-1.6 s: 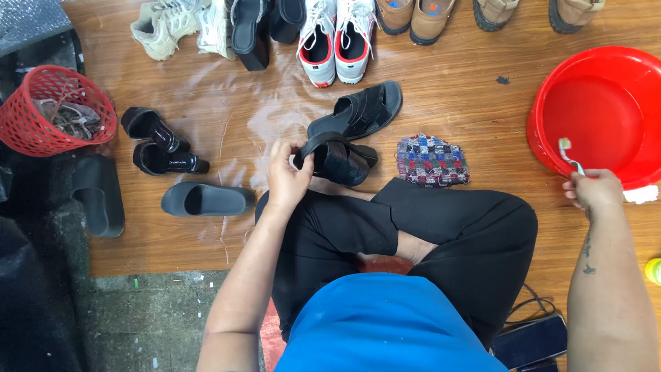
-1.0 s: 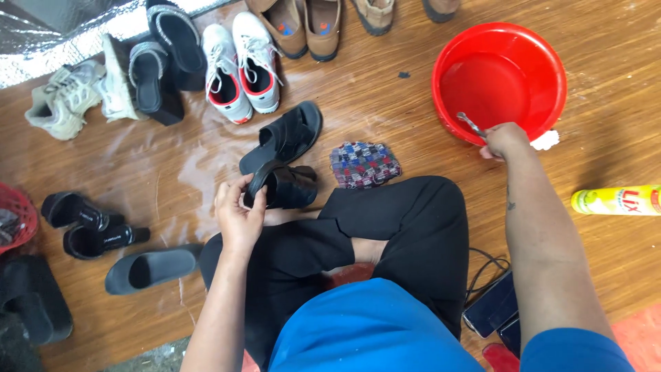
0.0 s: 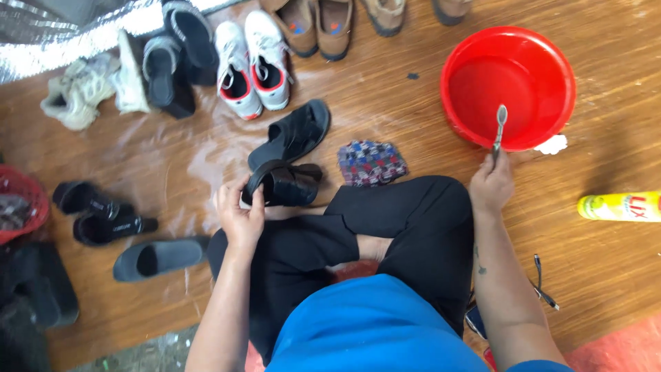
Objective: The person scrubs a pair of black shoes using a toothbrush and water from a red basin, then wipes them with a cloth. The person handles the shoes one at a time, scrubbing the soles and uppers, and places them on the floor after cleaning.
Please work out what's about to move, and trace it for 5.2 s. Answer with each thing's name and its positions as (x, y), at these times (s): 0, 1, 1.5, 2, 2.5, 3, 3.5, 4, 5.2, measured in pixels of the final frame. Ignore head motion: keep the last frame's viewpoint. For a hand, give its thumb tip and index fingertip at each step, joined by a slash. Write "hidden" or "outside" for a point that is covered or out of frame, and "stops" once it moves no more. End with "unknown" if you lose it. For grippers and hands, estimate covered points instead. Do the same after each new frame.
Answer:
toothbrush: (499, 134) (277, 191) (270, 189) (292, 173) (288, 179) (292, 177) (283, 192) (299, 184) (282, 192)
left hand: (260, 186)/(250, 177) (263, 189)/(248, 181) (264, 188)/(251, 184) (268, 190)/(253, 183) (267, 191)/(253, 184) (267, 190)/(254, 185) (268, 191)/(256, 184) (273, 194)/(263, 186) (271, 193)/(261, 187)
right hand: (491, 155)/(498, 146) (298, 212)/(280, 190) (293, 211)/(278, 192) (306, 191)/(295, 173) (302, 198)/(289, 177) (310, 201)/(296, 177) (300, 206)/(285, 188) (319, 207)/(305, 180) (301, 210)/(281, 190)

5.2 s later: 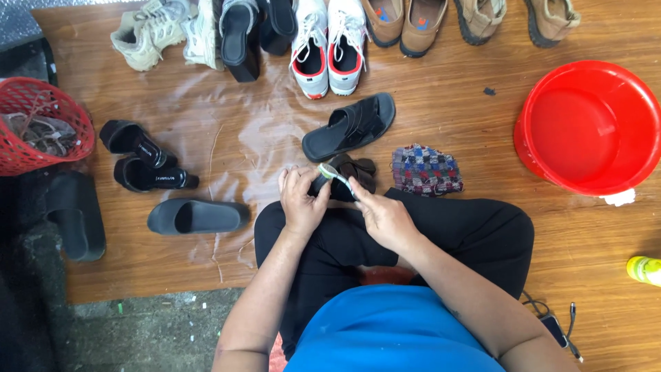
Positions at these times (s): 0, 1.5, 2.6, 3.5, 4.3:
black leather cross-strap sandal: (344, 176) (335, 181) (322, 162) (326, 146) (318, 147)
toothbrush: (345, 182) (397, 164) (373, 168) (412, 148) (409, 152)
left hand: (330, 179)/(322, 172) (310, 183)/(300, 182) (290, 151)/(282, 147) (303, 121)/(268, 114) (334, 156)/(307, 160)
right hand: (359, 204)/(346, 180) (402, 185)/(398, 166) (384, 175)/(378, 171) (416, 169)/(416, 153) (417, 172)/(415, 156)

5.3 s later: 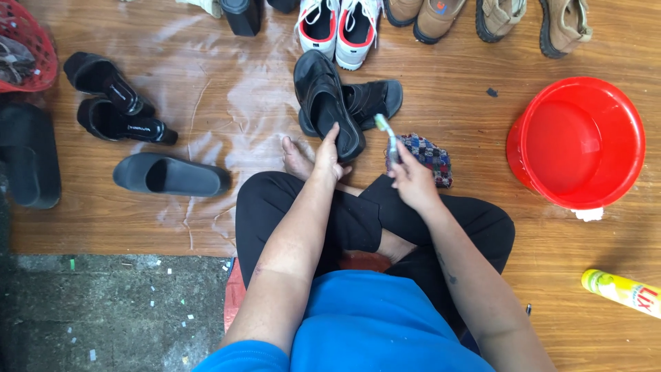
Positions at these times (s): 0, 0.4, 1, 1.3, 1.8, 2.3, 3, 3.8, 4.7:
toothbrush: (391, 138) (368, 155) (364, 148) (363, 150) (363, 150) (358, 141) (358, 143) (356, 137) (359, 169)
left hand: (339, 117)/(337, 136) (341, 124)/(330, 137) (337, 120)/(321, 143) (336, 122)/(325, 138) (337, 121)/(329, 139) stops
right hand: (397, 167)/(398, 142) (377, 179)/(375, 154) (376, 174)/(369, 151) (376, 176)/(369, 155) (377, 176)/(368, 155) (374, 167)/(362, 148) (373, 168)/(364, 149) (372, 165)/(364, 141) (366, 184)/(357, 163)

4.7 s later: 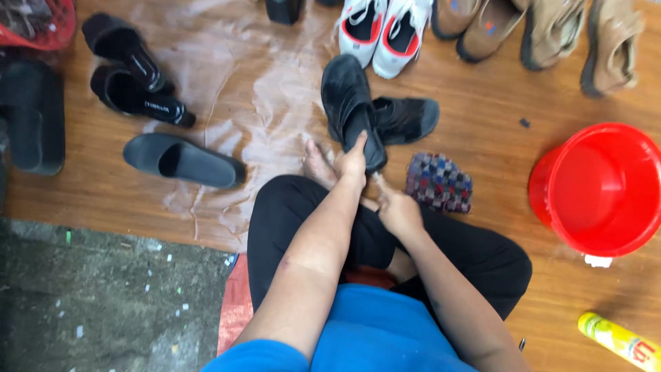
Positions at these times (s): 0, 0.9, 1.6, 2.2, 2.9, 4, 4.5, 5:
black leather cross-strap sandal: (352, 111) (394, 91) (392, 107) (386, 114) (408, 137) (405, 180) (415, 156) (420, 154)
toothbrush: (381, 187) (513, 182) (572, 242) (542, 239) (567, 258) stops
checkered cloth: (439, 183) (439, 183) (439, 183) (439, 183) (439, 183) (445, 150) (426, 173) (399, 247)
left hand: (366, 133)/(352, 148) (394, 140)/(394, 139) (385, 146)/(371, 141) (385, 144)/(376, 147) (406, 159)/(390, 167) (409, 194)/(393, 202) (405, 187)/(397, 193) (405, 191)/(400, 192)
right hand: (384, 202)/(377, 178) (492, 201)/(518, 186) (544, 254)/(552, 250) (505, 238)/(510, 241) (472, 196)/(482, 183) (440, 162)/(451, 153) (409, 197)/(418, 189) (401, 262)/(398, 246)

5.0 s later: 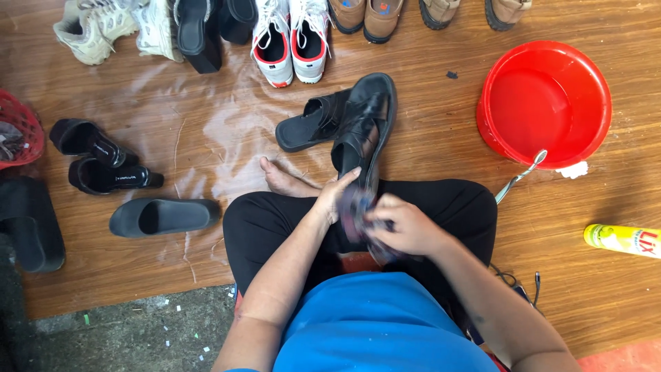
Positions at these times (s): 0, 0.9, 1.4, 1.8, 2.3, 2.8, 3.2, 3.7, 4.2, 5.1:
black leather cross-strap sandal: (365, 134) (358, 122) (353, 129) (356, 138) (361, 139) (357, 142) (361, 148) (366, 150) (365, 144) (337, 125)
checkered cloth: (364, 219) (365, 178) (394, 193) (396, 167) (349, 167) (364, 143) (371, 180) (379, 205) (416, 166) (416, 160)
left hand: (363, 171)/(363, 175) (356, 163)/(352, 169) (356, 158)/(352, 166) (362, 163)/(357, 175) (359, 172)/(352, 176) (364, 171)/(356, 178) (348, 162)/(351, 179) (349, 161)/(354, 175) (369, 164)/(362, 158) (293, 156)/(319, 108)
right hand: (369, 232)/(362, 219) (359, 182)/(361, 170) (410, 160)/(407, 155) (396, 167)/(427, 139) (355, 170)/(351, 157) (344, 151)/(343, 148) (359, 158)/(360, 159) (385, 204)/(372, 194) (426, 159)/(416, 146) (450, 126)/(420, 113)

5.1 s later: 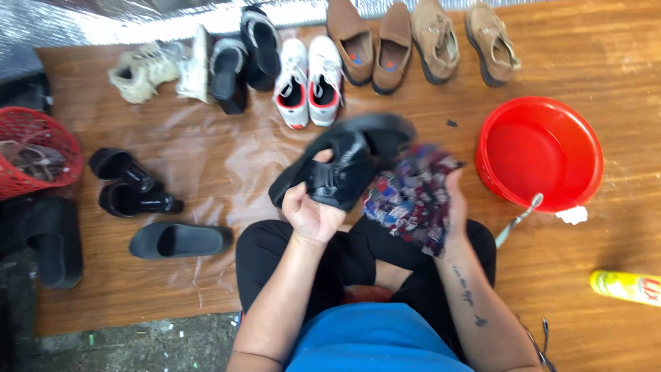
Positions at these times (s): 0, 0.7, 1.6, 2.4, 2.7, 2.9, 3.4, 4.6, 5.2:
black leather cross-strap sandal: (341, 162) (316, 171) (351, 183) (372, 227) (383, 204) (407, 199) (383, 162) (320, 184) (329, 169)
checkered cloth: (411, 196) (349, 166) (371, 193) (436, 186) (427, 202) (450, 181) (410, 184) (372, 176) (354, 205)
left hand: (302, 186)/(327, 148) (319, 173)/(352, 159) (372, 210)/(393, 191) (396, 241)/(408, 201) (396, 230)/(410, 195) (424, 216)/(442, 170) (363, 176)/(394, 151) (363, 190)/(351, 142) (394, 176)/(395, 139)
right hand: (440, 168)/(414, 155) (336, 205)/(339, 175) (380, 193)/(395, 156) (471, 157)/(494, 136) (449, 203)/(474, 166) (456, 195)/(494, 163) (400, 212)/(418, 181) (361, 181)/(360, 152) (362, 210)/(341, 187)

